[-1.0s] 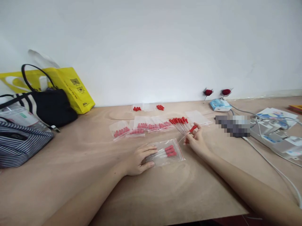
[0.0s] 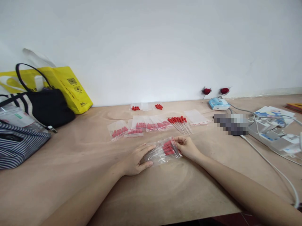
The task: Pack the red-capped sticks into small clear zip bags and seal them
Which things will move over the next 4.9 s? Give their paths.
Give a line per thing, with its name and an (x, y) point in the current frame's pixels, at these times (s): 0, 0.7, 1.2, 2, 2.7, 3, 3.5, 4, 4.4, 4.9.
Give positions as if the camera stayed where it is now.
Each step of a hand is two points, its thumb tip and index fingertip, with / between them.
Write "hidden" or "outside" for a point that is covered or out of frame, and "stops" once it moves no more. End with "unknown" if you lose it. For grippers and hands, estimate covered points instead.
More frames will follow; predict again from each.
clear zip bag: (163, 151) (163, 152) (164, 151) (163, 152) (162, 152) (163, 152) (163, 148) (157, 145) (145, 128) (142, 127)
red-capped dropper stick: (188, 125) (187, 124) (190, 124) (174, 141) (161, 147) hidden hidden hidden hidden hidden
left hand: (152, 163)/(157, 147) (151, 164)/(157, 151) (151, 164)/(157, 151) (152, 163)/(157, 147) (152, 163)/(157, 147) (151, 163)/(157, 150) (149, 158)/(155, 145) (147, 142)/(147, 139) (139, 122)/(140, 118) (141, 114)/(140, 112)
right hand: (171, 142)/(170, 143) (186, 124)/(187, 122) (187, 126)/(191, 115) (177, 139)/(179, 136) (170, 145)/(170, 146) (175, 136)/(175, 137) (172, 135)/(175, 138) (171, 138)/(174, 141) (195, 123)/(195, 123) (201, 120)/(207, 119)

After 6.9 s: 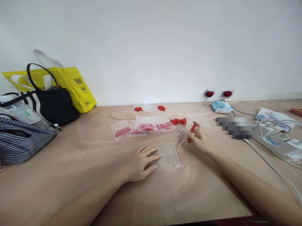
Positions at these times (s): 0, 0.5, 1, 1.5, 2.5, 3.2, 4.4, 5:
clear zip bag: (165, 156) (165, 156) (164, 154) (167, 153) stops
red-capped dropper stick: (188, 134) (186, 140) (175, 148) (173, 152) (171, 150) (167, 154) stops
red-capped dropper stick: (187, 126) (187, 126) (187, 126) (187, 126) (187, 126) (187, 126) (188, 124) (187, 138)
left hand: (155, 167)/(162, 157) (162, 168)/(169, 158) (162, 168)/(169, 153) (163, 168)/(173, 157) (157, 163)/(161, 143) (157, 159)/(162, 148) (155, 163)/(162, 151) (156, 163)/(160, 148)
right hand: (187, 132)/(193, 122) (184, 139)/(188, 129) (179, 148)/(178, 144) (179, 149)/(180, 147) (177, 150)/(180, 148) (175, 154)/(178, 155) (187, 125)/(190, 118) (188, 135)/(190, 131)

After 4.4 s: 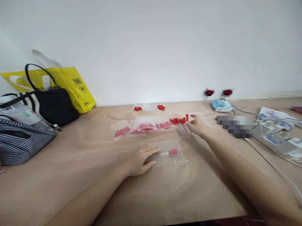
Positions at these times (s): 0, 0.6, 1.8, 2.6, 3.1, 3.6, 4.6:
red-capped dropper stick: (187, 124) (186, 138) (167, 150) (167, 151) hidden hidden hidden
red-capped dropper stick: (186, 126) (186, 126) (187, 125) (191, 136) (178, 141) (171, 147) (166, 148)
right hand: (186, 124)/(189, 117) (187, 134)/(189, 131) (186, 123)/(187, 122) (189, 134)/(196, 127) (181, 139)/(183, 139) (178, 144)/(181, 144) (183, 124)/(186, 119)

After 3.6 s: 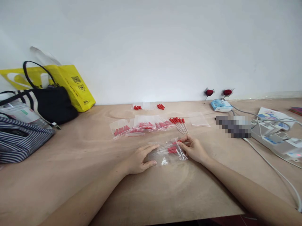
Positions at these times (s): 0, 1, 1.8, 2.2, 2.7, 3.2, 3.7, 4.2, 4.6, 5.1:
red-capped dropper stick: (185, 126) (186, 126) (188, 141) (188, 144) (174, 153) (168, 155) (168, 155) (167, 155) (167, 154) hidden
red-capped dropper stick: hidden hidden (183, 126) (183, 126) (183, 126) (183, 126) (183, 125) (192, 135) (190, 145) (182, 148)
right hand: (177, 143)/(180, 144) (183, 124)/(186, 119) (188, 138)/(191, 132) (188, 141)/(191, 138) (181, 153)/(182, 151) (179, 152)/(181, 151) (181, 124)/(182, 121) (192, 131)/(196, 121) (189, 141)/(192, 135) (189, 145)/(186, 142)

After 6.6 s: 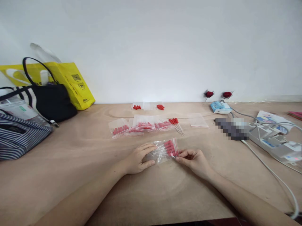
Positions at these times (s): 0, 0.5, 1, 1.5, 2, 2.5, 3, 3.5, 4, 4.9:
clear zip bag: (162, 151) (162, 151) (163, 152) (176, 129) (161, 123) stops
clear zip bag: (198, 121) (198, 121) (198, 121) (198, 121) (198, 121) (197, 121) (183, 137) (162, 156) stops
red-capped dropper stick: hidden hidden hidden hidden hidden hidden hidden (179, 126) (179, 126) (188, 140)
left hand: (154, 163)/(159, 149) (151, 163)/(156, 148) (151, 163)/(157, 149) (149, 156)/(153, 145) (150, 157)/(155, 147) (150, 157)/(155, 149) (148, 150)/(149, 135) (151, 160)/(158, 156) (154, 168)/(161, 161) (153, 167)/(160, 158)
right hand: (176, 159)/(179, 161) (179, 157)/(183, 159) (169, 143)/(175, 146) (187, 125)/(187, 125) (169, 126)/(170, 126) (199, 124)/(205, 125) (185, 133)/(185, 129) (173, 127)/(176, 128) (176, 126)/(178, 125) (187, 139)/(191, 127)

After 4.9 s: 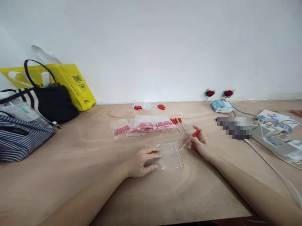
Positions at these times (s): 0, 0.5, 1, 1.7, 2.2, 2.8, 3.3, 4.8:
red-capped dropper stick: (190, 139) (193, 139) (194, 140) (193, 142) (191, 142) (176, 152) (169, 154) (167, 152)
left hand: (156, 167)/(162, 158) (156, 167)/(163, 158) (156, 168)/(163, 157) (156, 167)/(163, 157) (157, 167)/(163, 157) (157, 166)/(162, 149) (158, 164)/(164, 154) (152, 164)/(157, 153)
right hand: (190, 138)/(193, 127) (193, 136)/(197, 127) (193, 138)/(196, 128) (193, 140)/(194, 129) (191, 140)/(193, 129) (181, 151)/(183, 148) (178, 154)/(178, 152) unknown

